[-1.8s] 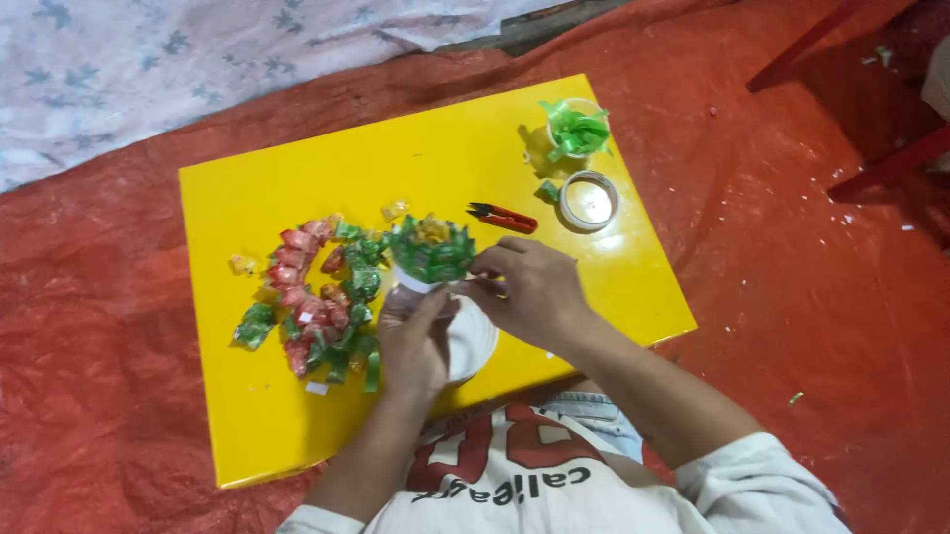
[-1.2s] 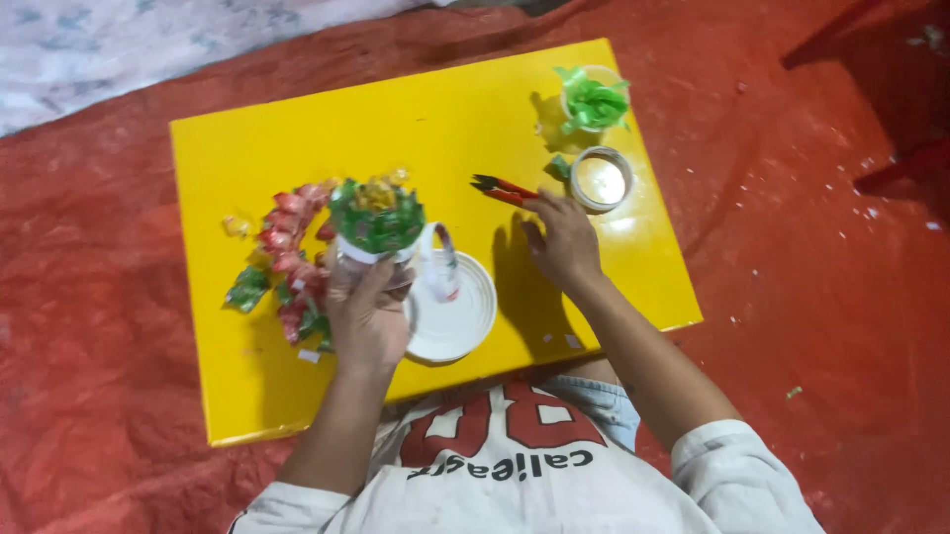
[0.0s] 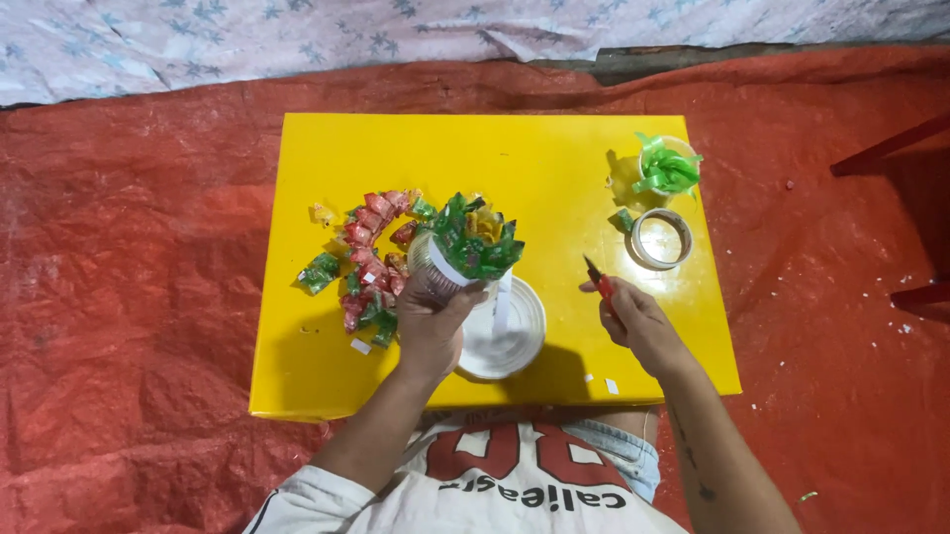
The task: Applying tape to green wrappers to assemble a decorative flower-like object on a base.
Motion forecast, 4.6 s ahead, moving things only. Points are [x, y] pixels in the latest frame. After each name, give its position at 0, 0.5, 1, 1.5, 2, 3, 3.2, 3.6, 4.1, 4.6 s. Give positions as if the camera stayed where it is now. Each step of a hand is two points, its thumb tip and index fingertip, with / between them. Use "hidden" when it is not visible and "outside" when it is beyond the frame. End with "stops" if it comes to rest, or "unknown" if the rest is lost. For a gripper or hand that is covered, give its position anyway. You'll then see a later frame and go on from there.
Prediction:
clear plastic cup with green and yellow wrapper flower: [465, 248] [473, 259] [481, 244] [489, 248] [505, 230] [449, 238] [412, 239] [460, 245] [479, 257] [499, 274]
red thread snips: [601, 282] [620, 336] [598, 310] [589, 295] [582, 275] [605, 290] stops
thin roll of white double-sided tape: [502, 301] [513, 321] [524, 308] [544, 319] [539, 301] [478, 346] [465, 341] [608, 265] [604, 293] [604, 293]
left hand: [485, 294]/[464, 271] [470, 299]/[458, 268] [498, 297]/[484, 273] [510, 296]/[499, 280] [515, 281]/[502, 284] [446, 265]/[431, 241] [410, 274]/[390, 248] [450, 283]/[428, 249] [474, 299]/[454, 273] [475, 295]/[479, 289]
right hand: [616, 281]/[587, 299] [628, 349]/[592, 331] [592, 332]/[594, 292] [572, 310]/[575, 277] [577, 288]/[579, 268] [466, 377]/[465, 356] [468, 371]/[472, 370] [594, 291]/[594, 286] [597, 276]/[594, 254] [505, 327]/[552, 230]

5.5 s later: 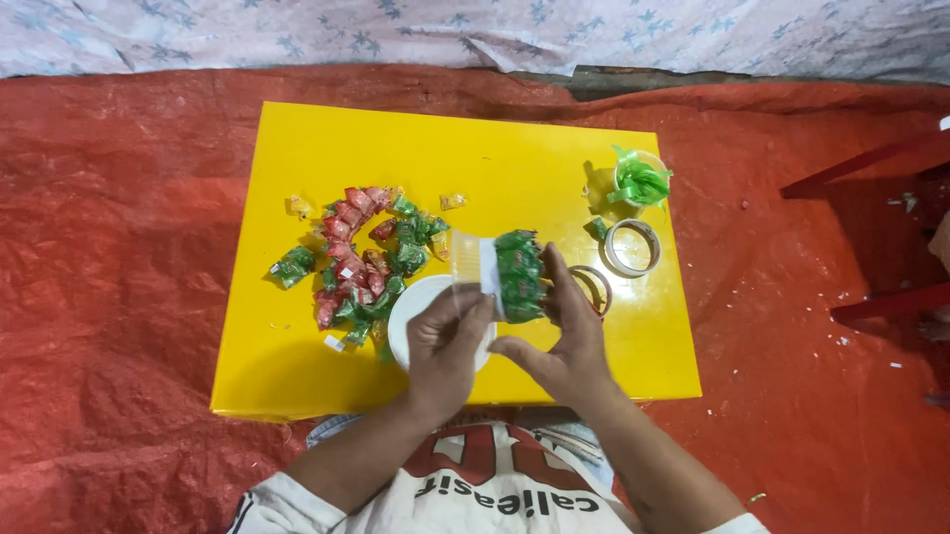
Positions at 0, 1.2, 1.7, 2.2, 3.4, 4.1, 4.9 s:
clear plastic cup with green and yellow wrapper flower: [503, 276] [497, 299] [504, 297] [490, 287] [502, 282] [510, 282] [490, 273]
left hand: [483, 303]/[502, 307] [490, 294]/[510, 308] [496, 296]/[513, 311] [487, 283]/[508, 300] [460, 287]/[490, 276] [487, 300]/[500, 303] [480, 272]/[498, 292]
right hand: [489, 346]/[551, 246] [500, 284]/[524, 286] [505, 285]/[525, 288] [514, 302]/[528, 291] [517, 355]/[493, 240] [523, 358]/[501, 249] [523, 266]/[534, 271]

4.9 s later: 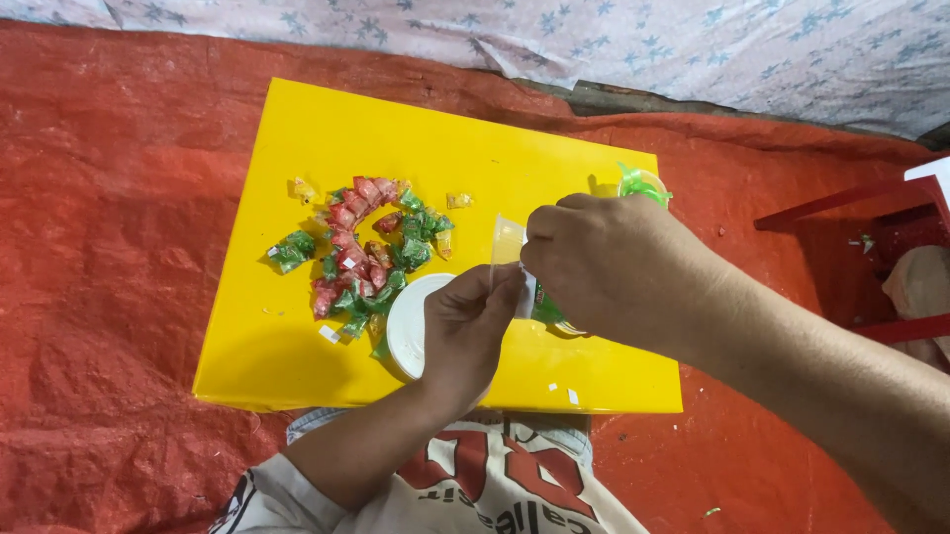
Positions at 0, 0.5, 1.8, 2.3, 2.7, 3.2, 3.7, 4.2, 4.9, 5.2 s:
clear plastic cup with green and yellow wrapper flower: [522, 276] [520, 272] [518, 266] [509, 256] [503, 257] [509, 255] [516, 261] [519, 265] [508, 258] [511, 260]
left hand: [516, 273]/[530, 295] [519, 276]/[531, 293] [516, 285]/[531, 291] [515, 287]/[525, 271] [516, 292]/[523, 275] [520, 292]/[523, 273] [506, 279]/[516, 279] [507, 287]/[515, 273] [514, 290]/[516, 270] [518, 292]/[520, 272]
right hand: [555, 272]/[564, 277] [545, 268]/[549, 265] [535, 258]/[534, 262] [533, 271]/[544, 275] [538, 272]/[528, 259] [546, 258]/[533, 257] [540, 276]/[514, 268] [534, 281]/[509, 275] [530, 269]/[526, 272] [547, 273]/[543, 272]

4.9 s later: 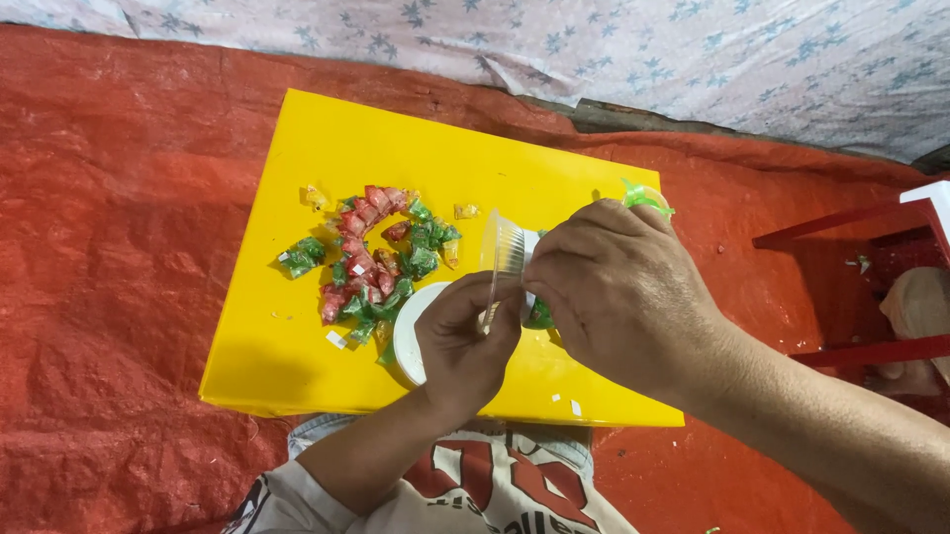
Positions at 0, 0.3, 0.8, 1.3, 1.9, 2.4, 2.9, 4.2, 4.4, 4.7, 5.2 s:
clear plastic cup with green and yellow wrapper flower: [517, 267] [519, 270] [518, 268] [518, 269] [511, 262] [516, 260] [525, 268] [474, 218] [462, 205] [463, 206] [489, 233]
white tape backing strip: hidden hidden hidden hidden hidden hidden [544, 277] [520, 290] [487, 321] [482, 300] [506, 281]
left hand: [522, 298]/[525, 279] [525, 301]/[528, 282] [525, 299]/[527, 284] [524, 298]/[524, 286] [527, 304]/[521, 294] [528, 310]/[516, 303] [528, 314]/[516, 301] [417, 214]/[427, 217] [402, 206]/[410, 201] [398, 209]/[413, 203] [445, 245]/[467, 239]
right hand: [538, 278]/[534, 281] [554, 283]/[550, 281] [554, 284]/[542, 271] [554, 285]/[547, 282] [534, 292]/[543, 292] [547, 293]/[536, 290] [563, 270]/[553, 265] [549, 313]/[542, 306] [510, 388]/[499, 386] [544, 300]/[537, 281] [517, 268]/[516, 269]

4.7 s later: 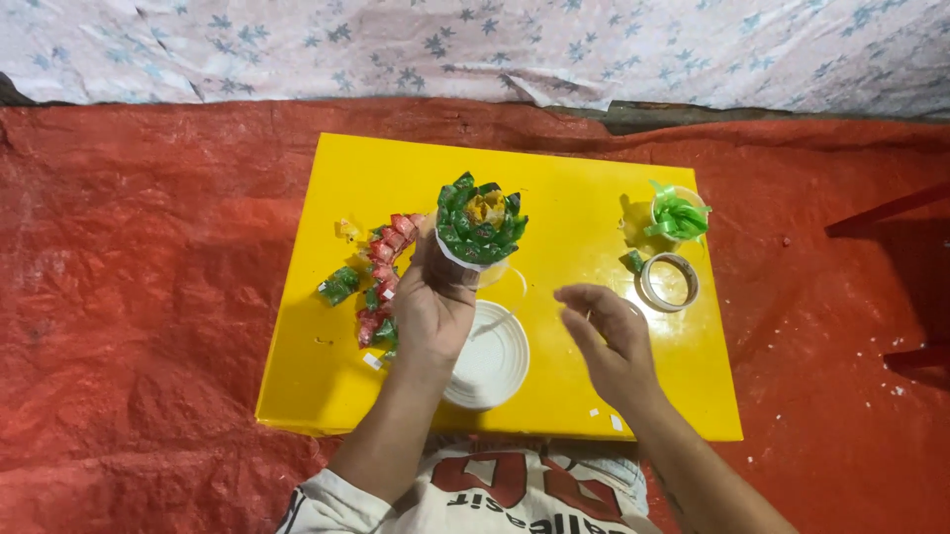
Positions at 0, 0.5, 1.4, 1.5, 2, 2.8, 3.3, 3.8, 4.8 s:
clear plastic cup with green and yellow wrapper flower: [477, 227] [505, 250] [502, 244] [498, 245] [495, 249] [494, 250] [464, 263] [471, 259] [484, 250]
white tape backing strip: [502, 316] [521, 296] [527, 324] [520, 328] [500, 339] [489, 346] [500, 311] [452, 229] [501, 342]
left hand: [415, 236]/[429, 228] [462, 265]/[483, 258] [509, 291]/[512, 278] [511, 297]/[515, 289] [518, 305]/[522, 293] [513, 304]/[518, 292] [520, 325]/[529, 336] [540, 332]/[547, 324] [513, 311]/[505, 297]
right hand: [561, 313]/[553, 294] [532, 282]/[531, 284] [534, 341]/[532, 335] [520, 353]/[530, 352] [495, 386]/[512, 387] [495, 396]/[511, 401] [444, 292]/[467, 301] [398, 201]/[429, 215] [553, 394]/[561, 396]

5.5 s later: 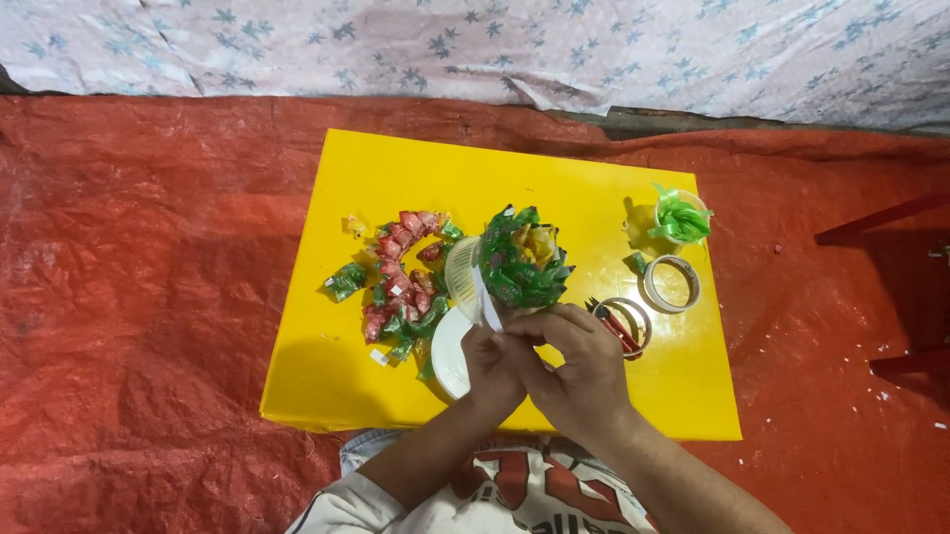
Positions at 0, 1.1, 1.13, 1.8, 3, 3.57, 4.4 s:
clear plastic cup with green and yellow wrapper flower: [512, 263] [523, 256] [520, 254] [510, 249] [539, 257] [552, 268] [556, 307]
white tape backing strip: [490, 311] [554, 318] [555, 318] [614, 301] [696, 396] [610, 285] hidden
left hand: [512, 327]/[513, 301] [506, 306]/[513, 336] [506, 306]/[514, 333] [492, 287]/[501, 301] [525, 295]/[541, 295] [509, 297]/[534, 296] [518, 319]/[537, 326]
right hand: [507, 336]/[506, 327] [565, 328]/[574, 322] [567, 327]/[575, 323] [611, 311]/[613, 287] [578, 308]/[576, 309] [576, 310]/[581, 312] [563, 353]/[591, 297]

